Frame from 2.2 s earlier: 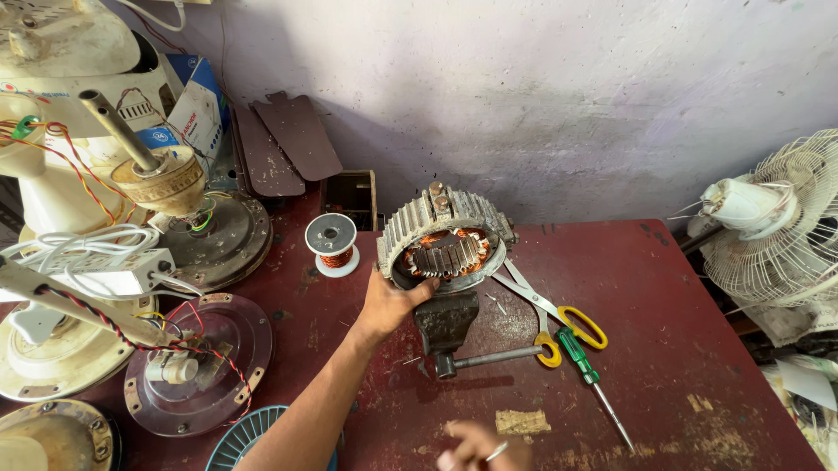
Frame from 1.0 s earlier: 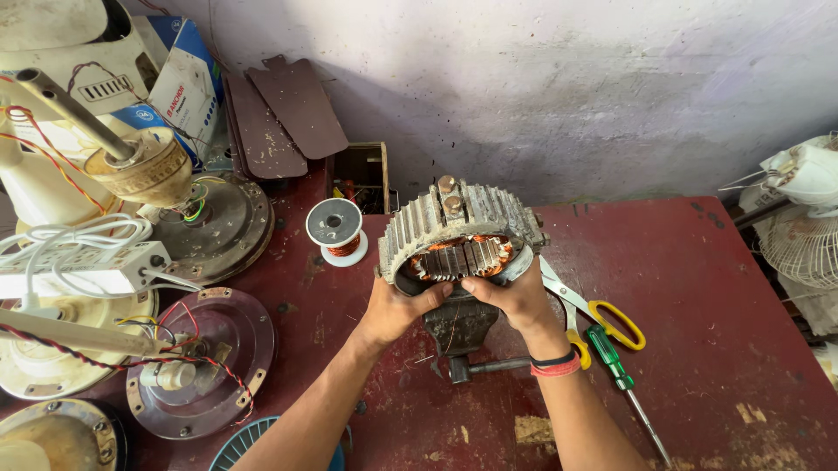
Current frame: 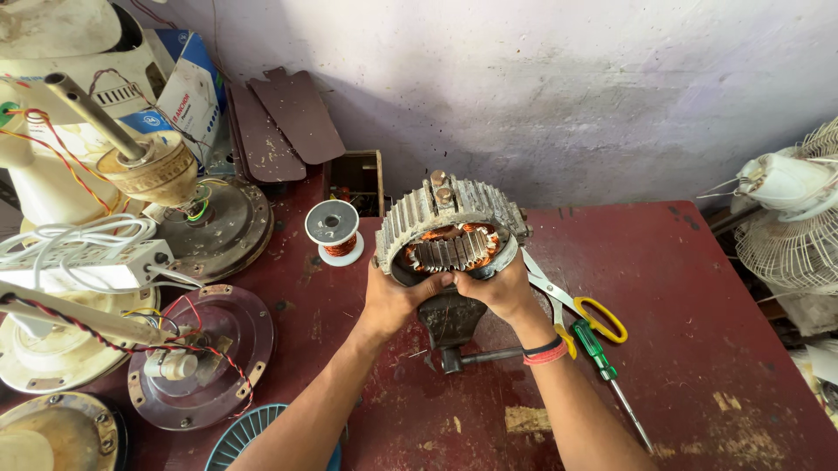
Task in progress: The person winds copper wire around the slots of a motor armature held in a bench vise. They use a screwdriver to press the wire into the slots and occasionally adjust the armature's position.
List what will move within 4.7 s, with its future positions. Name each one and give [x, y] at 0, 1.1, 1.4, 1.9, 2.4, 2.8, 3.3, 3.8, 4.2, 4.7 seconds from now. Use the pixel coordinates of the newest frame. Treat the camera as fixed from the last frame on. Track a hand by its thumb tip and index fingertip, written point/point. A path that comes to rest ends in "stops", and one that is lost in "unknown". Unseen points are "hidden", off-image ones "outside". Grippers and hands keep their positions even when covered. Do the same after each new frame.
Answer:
thin copper wire strand: hidden [449, 276] [447, 293] [445, 320] [448, 297] [451, 279] [460, 293] [462, 324] [449, 317] [455, 314]
right hand: [455, 276]/[462, 234] [456, 284]/[460, 285] [478, 260]/[553, 220] [481, 262]/[498, 204] [455, 306]/[464, 299] [456, 284]/[459, 282] [476, 295]/[465, 302] [469, 350]/[464, 359] [483, 317]/[516, 300] [457, 275]/[463, 232]

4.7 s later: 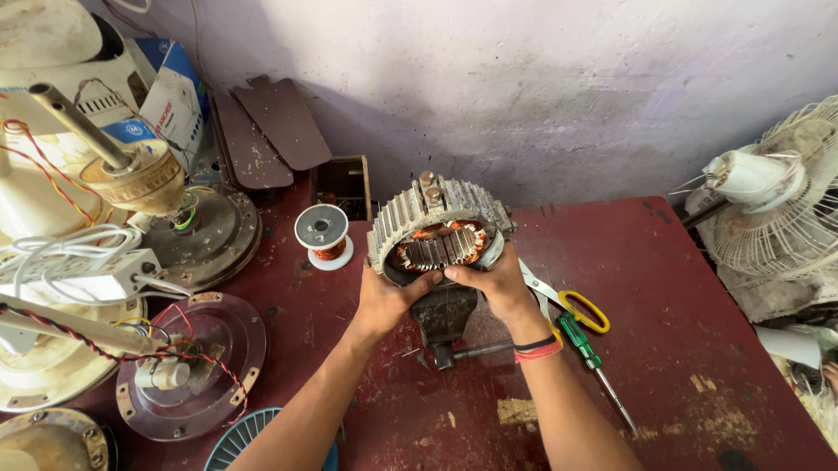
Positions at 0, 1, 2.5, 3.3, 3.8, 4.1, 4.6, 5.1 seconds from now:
thin copper wire strand: [446, 307] [450, 305] [459, 310] [435, 289] [437, 284] [433, 274] [432, 269] [429, 265]
left hand: [439, 276]/[425, 240] [439, 276]/[425, 237] [446, 322]/[453, 294] [432, 292]/[424, 294] [430, 287]/[420, 290] [431, 289]/[419, 288] stops
right hand: [448, 270]/[452, 228] [462, 273]/[463, 226] [470, 334]/[466, 332] [445, 291]/[457, 275] [451, 300]/[449, 284] [441, 274]/[437, 260] [443, 268]/[437, 256] [440, 259]/[433, 246]

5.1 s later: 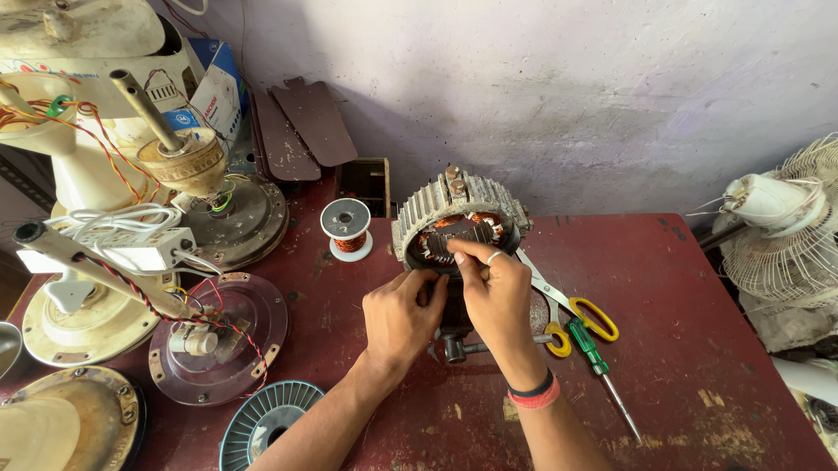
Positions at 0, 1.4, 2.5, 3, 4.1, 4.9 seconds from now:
thin copper wire strand: [448, 256] [444, 251] [447, 237] [455, 260] [440, 264] [450, 277]
left hand: [445, 278]/[432, 279] [440, 279]/[427, 285] [399, 192]/[435, 205] [403, 196]/[432, 205] [393, 193]/[436, 211] [395, 194]/[434, 207]
right hand: [459, 252]/[453, 239] [447, 235]/[444, 224] [451, 241]/[452, 233] [462, 272]/[458, 267] [437, 282]/[441, 261] [453, 287]/[456, 281]

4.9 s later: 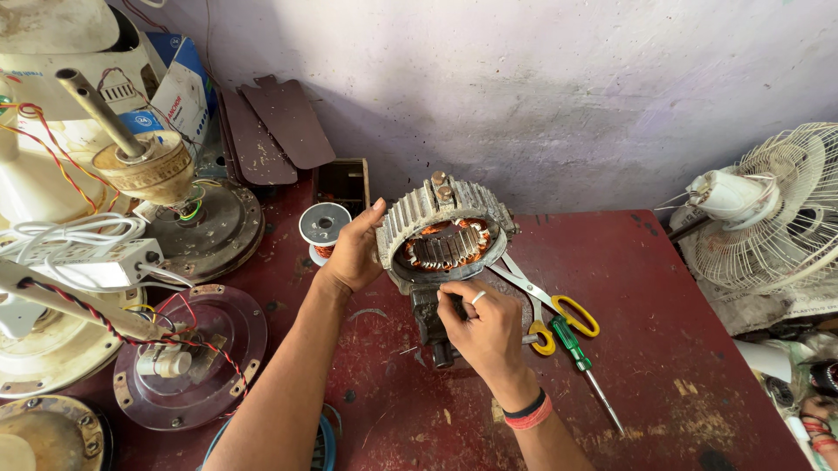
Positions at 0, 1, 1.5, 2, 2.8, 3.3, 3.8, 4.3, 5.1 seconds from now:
thin copper wire strand: [439, 284] [440, 283] [434, 282] [434, 278] [452, 276] [457, 280] [463, 299] stops
left hand: [379, 199]/[418, 211] [373, 203]/[408, 218] [371, 201]/[410, 221] [390, 214]/[414, 211] [390, 214]/[416, 211] [392, 215]/[416, 210] [388, 212]/[417, 212] [372, 265]/[407, 194] [447, 280]/[421, 221]
right hand: [442, 294]/[445, 288] [446, 296]/[449, 296] [438, 295]/[440, 290] [437, 288]/[440, 279] [459, 282]/[463, 276] [463, 290]/[467, 286] [468, 318]/[472, 313] [472, 323]/[476, 318] [476, 326]/[479, 320]

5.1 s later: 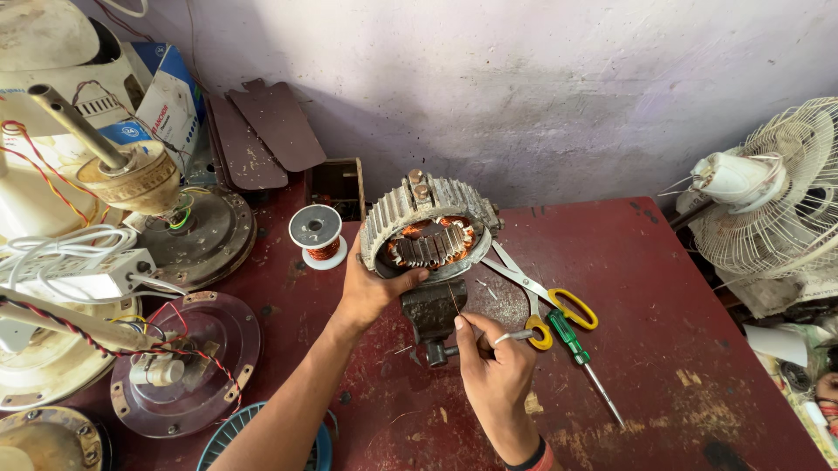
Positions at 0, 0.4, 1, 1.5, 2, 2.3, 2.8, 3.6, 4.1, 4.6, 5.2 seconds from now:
green-handled screwdriver: [584, 362] [584, 362] [584, 362] [584, 362] [584, 362] [584, 362] [584, 362] [584, 362] [580, 365] [564, 327] [498, 318]
thin copper wire strand: [453, 298] [454, 304] [443, 326] hidden hidden hidden hidden hidden hidden hidden hidden
left hand: [429, 277]/[402, 218] [428, 275]/[402, 221] [424, 275]/[398, 228] [425, 273]/[401, 231] [424, 272]/[407, 235] [424, 273]/[408, 235] [423, 271]/[410, 238] [422, 272]/[407, 234] [423, 273]/[406, 235] [424, 271]/[407, 233] [429, 270]/[414, 237]
right hand: [461, 323]/[464, 316] [463, 333]/[466, 328] [453, 378]/[451, 381] [448, 462]/[452, 444] [462, 264]/[503, 191] [428, 261]/[432, 224] [434, 267]/[437, 231] [495, 270]/[505, 237] [562, 350]/[572, 329] [562, 330]/[594, 313] [492, 322]/[524, 320]

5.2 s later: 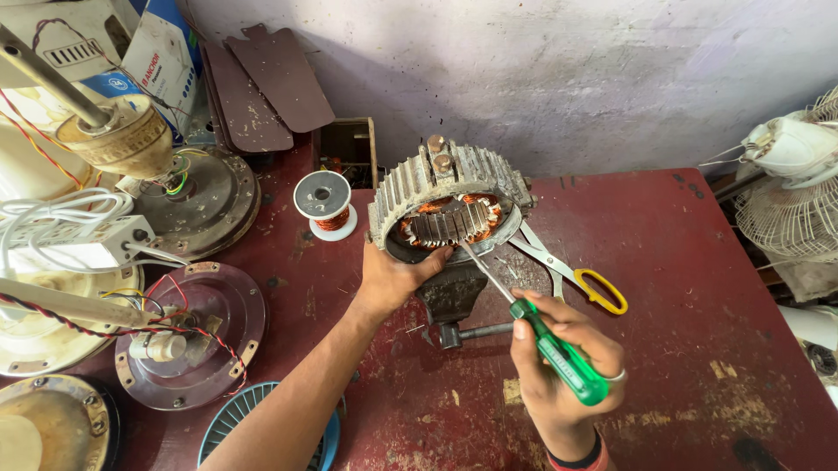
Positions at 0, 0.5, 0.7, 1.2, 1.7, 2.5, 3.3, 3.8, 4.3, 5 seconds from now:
green-handled screwdriver: [534, 323] [506, 332] [505, 331] [485, 319] [480, 309] [479, 332] [481, 311] [476, 306] [484, 329] [512, 382]
right hand: [523, 321]/[562, 323] [494, 331]/[511, 330] [491, 328]/[507, 333] [469, 316]/[488, 322] [465, 304]/[481, 308] [468, 332]/[483, 336] [470, 301]/[484, 300] [471, 292]/[469, 271] [476, 308]/[472, 287] [481, 343]/[492, 341]

